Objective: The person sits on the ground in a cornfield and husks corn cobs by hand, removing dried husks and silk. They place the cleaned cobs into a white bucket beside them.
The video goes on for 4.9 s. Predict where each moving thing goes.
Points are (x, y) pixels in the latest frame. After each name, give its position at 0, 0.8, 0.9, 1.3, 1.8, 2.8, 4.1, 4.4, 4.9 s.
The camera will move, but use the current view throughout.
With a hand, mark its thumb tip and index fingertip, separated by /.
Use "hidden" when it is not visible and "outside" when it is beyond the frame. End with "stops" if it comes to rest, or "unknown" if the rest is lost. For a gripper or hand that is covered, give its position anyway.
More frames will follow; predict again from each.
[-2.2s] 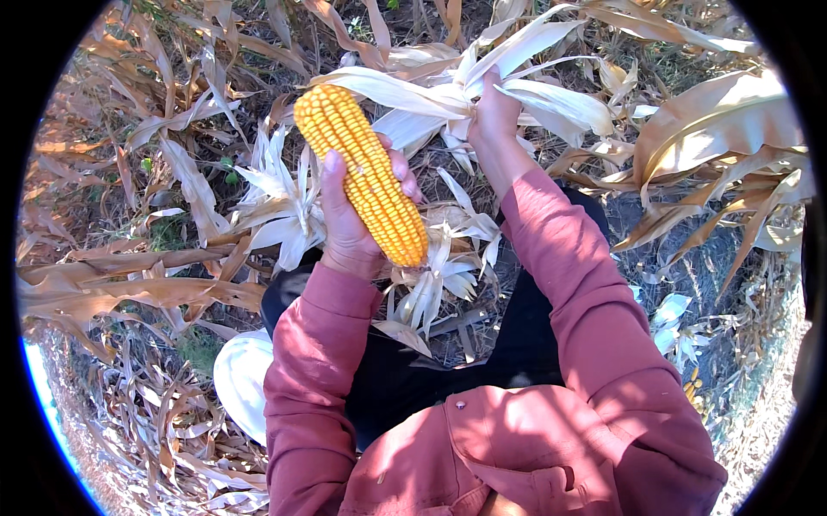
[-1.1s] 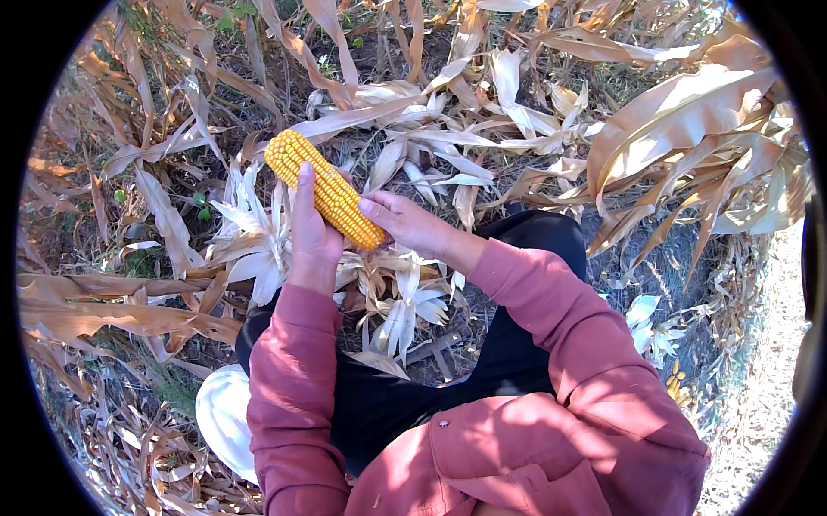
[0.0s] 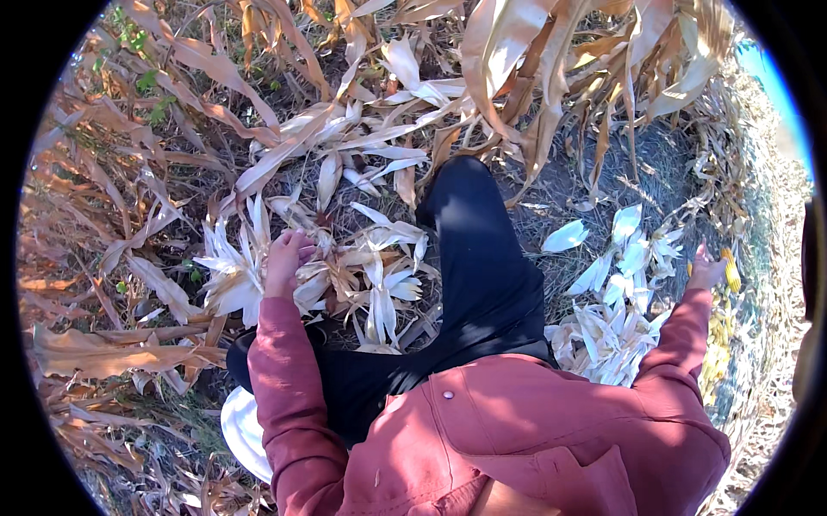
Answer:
short ear of corn: hidden hidden hidden (354, 167) (357, 169) (308, 224) (292, 200) (295, 203) (296, 208)
left hand: (303, 228)/(309, 233) (295, 216)/(299, 217) (303, 219)/(306, 220) (342, 244)/(335, 240) (341, 243)/(333, 239) (299, 204)/(303, 205) (273, 203)/(278, 199) (276, 206)/(280, 204) (268, 209)/(273, 201)
right hand: (725, 255)/(716, 246) (365, 179)/(372, 179) (369, 182)/(375, 181) (357, 176)/(371, 171) (370, 179)/(379, 176) (301, 181)/(309, 186) (317, 219)/(315, 193) (321, 223)/(315, 197) (321, 226)/(312, 201)

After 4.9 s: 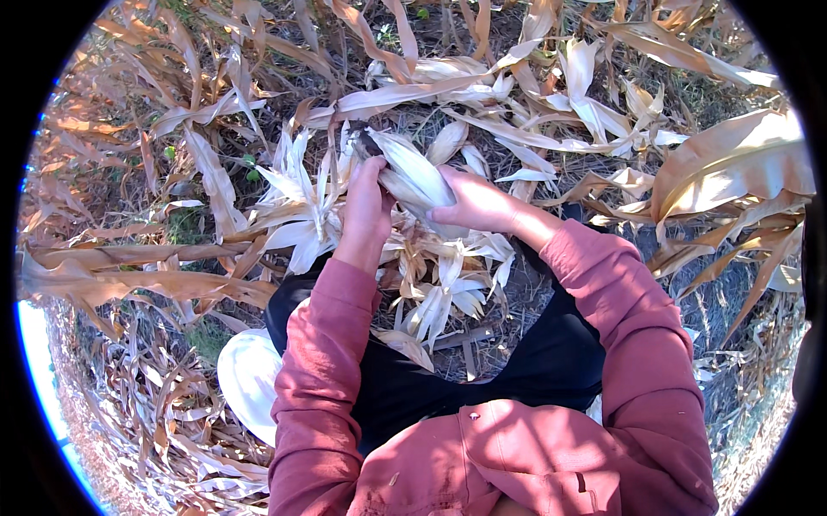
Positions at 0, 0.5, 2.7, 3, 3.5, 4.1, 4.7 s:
short ear of corn: (412, 177) (409, 179) (458, 146) (429, 168) (437, 167) (411, 168) (360, 168)
left hand: (378, 160)/(388, 154) (374, 158)/(376, 150) (460, 203)/(428, 170) (457, 197)/(441, 173) (461, 194)/(450, 174) (430, 163)/(421, 162) (321, 149)/(342, 148)
right hand: (432, 217)/(433, 178) (430, 222)/(433, 186) (443, 107)/(451, 104) (427, 122)/(417, 122) (456, 115)/(441, 114) (442, 128)/(430, 127) (472, 92)/(457, 100)

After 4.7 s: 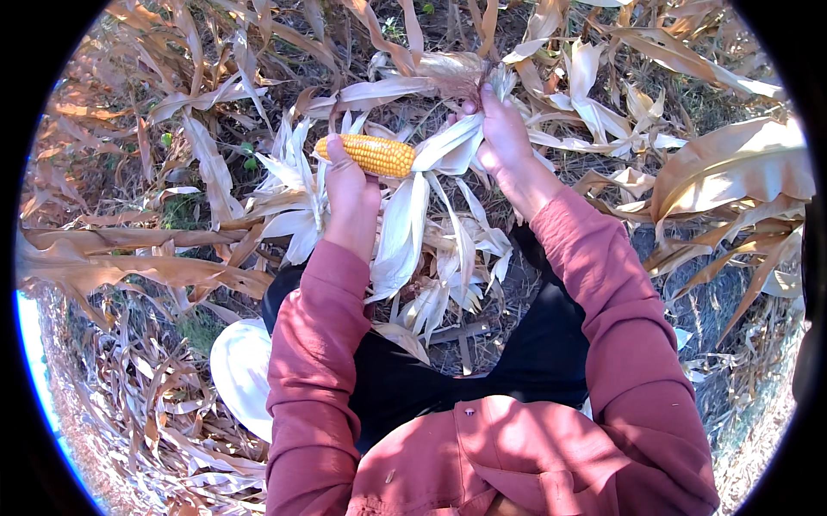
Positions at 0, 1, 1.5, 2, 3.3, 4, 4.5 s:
short ear of corn: (367, 155) (387, 170) (302, 162) (357, 162) (404, 174) (539, 134) (731, 424)
dried corn husk with silk: (437, 161) (416, 229) (434, 183) (575, 77) (575, 98) stops
left hand: (328, 135)/(348, 134) (357, 132)/(383, 142) (258, 139)/(288, 137) (311, 139)/(341, 135) (377, 155)/(410, 150) (389, 157)/(397, 165) (405, 166)/(412, 168)
right hand: (483, 85)/(468, 92) (409, 223)/(417, 214) (445, 194)/(451, 184) (553, 74)/(572, 62) (417, 200)/(397, 152) (554, 142)/(556, 118) (723, 402)/(721, 390)

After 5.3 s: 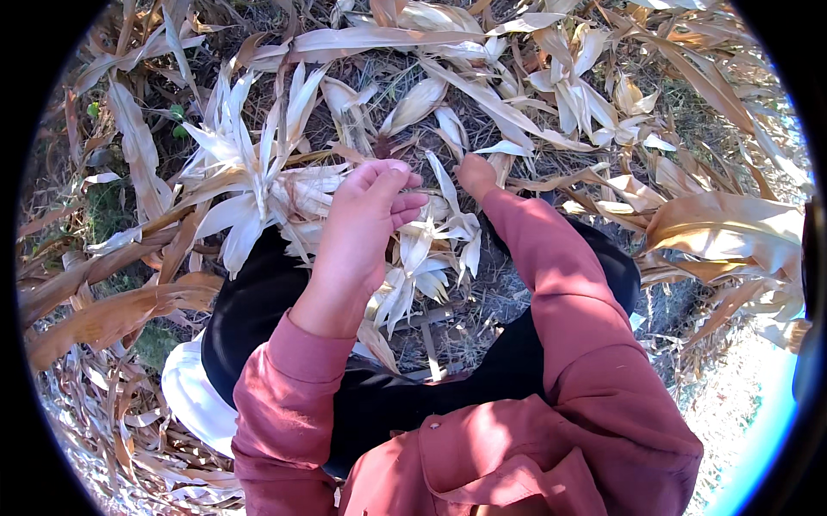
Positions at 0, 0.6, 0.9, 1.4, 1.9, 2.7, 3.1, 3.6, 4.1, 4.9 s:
thin ear of corn in white husk: (451, 132) (441, 130) (465, 164) (412, 143) (397, 137) (413, 147) (431, 129) hidden hidden hidden
left hand: (399, 165)/(410, 171) (425, 178)/(423, 177) (442, 194)/(439, 151) (405, 138)/(415, 133) (371, 127)/(379, 126) (359, 143)/(365, 134) (381, 151)/(386, 145) (144, 136)/(139, 140) (474, 284)/(477, 260) (430, 302)/(438, 263)
right hand: (456, 168)/(465, 170) (452, 142)/(459, 152) (499, 168)/(500, 180) (455, 174)/(454, 160) (443, 190)/(462, 171) (419, 186)/(421, 203) (434, 156)/(421, 178) (409, 200)/(409, 190) (413, 164)/(417, 161) (419, 134)/(413, 129)

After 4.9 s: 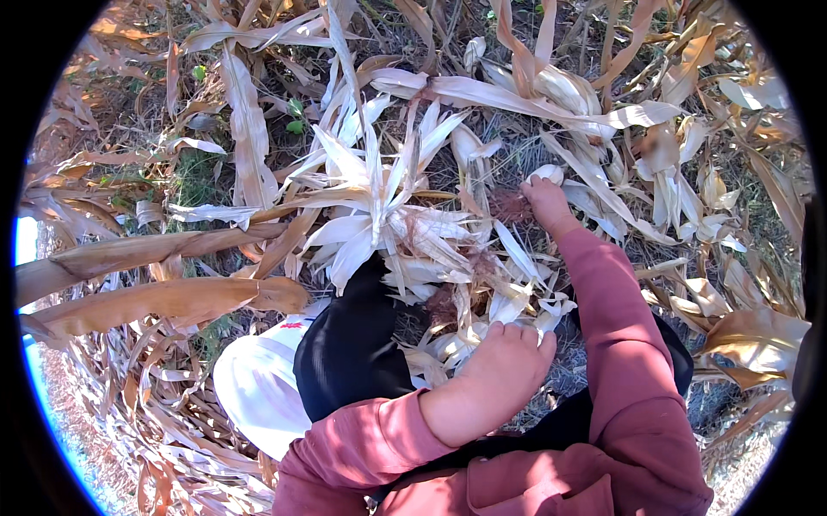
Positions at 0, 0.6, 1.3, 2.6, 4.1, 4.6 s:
ear of corn with reddish silk: (543, 181) (593, 270) (583, 252) (576, 299) (615, 264) (593, 279)
left hand: (526, 368)/(541, 335) (564, 296)/(543, 227) (574, 281)/(551, 241) (564, 238)/(549, 245) (585, 265)/(577, 221) (582, 261)/(577, 221)
right hand: (532, 198)/(527, 192) (616, 235)/(607, 227) (595, 211)/(584, 212) (574, 252)/(574, 245) (637, 234)/(627, 222) (628, 224)/(616, 215)

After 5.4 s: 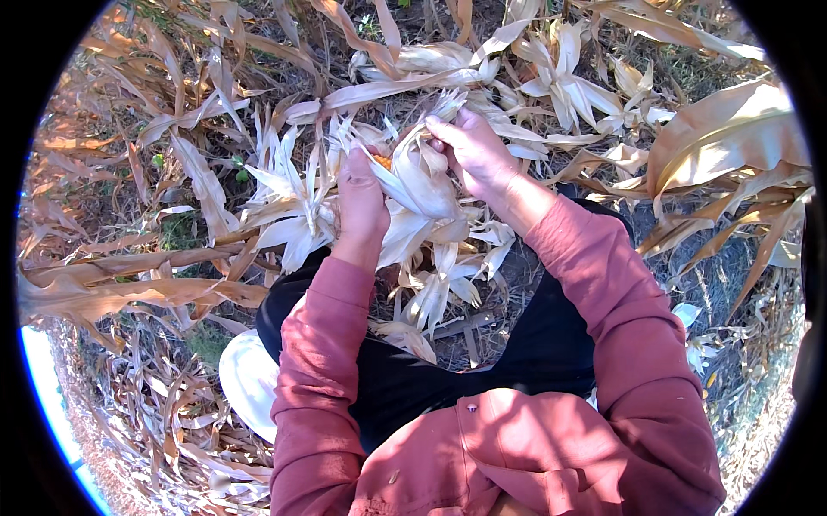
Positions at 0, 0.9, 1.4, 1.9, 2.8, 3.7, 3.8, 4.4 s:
ear of corn with reddish silk: (401, 178) (353, 147) (336, 144) (353, 180) (370, 168) (441, 191) (443, 191) (401, 169)
broad white corn husk: hidden (401, 171) (391, 175) (463, 48) (221, 211) stops
husk remnant with two leaves: hidden hidden hidden hidden (384, 178) (431, 101) (436, 100) (440, 94)
left hand: (347, 150)/(373, 150) (334, 141)/(334, 131) (341, 132)/(320, 123) (334, 163)/(342, 162) (355, 151)/(369, 151) (448, 175)/(453, 180) (451, 175)/(456, 183) (376, 140)/(418, 156)
right hand: (434, 112)/(431, 112) (418, 156)/(428, 152) (415, 169)/(435, 169) (469, 78)/(460, 86) (403, 178)/(406, 152) (434, 113)/(426, 120) (436, 113)/(428, 119) (429, 112)/(424, 120)

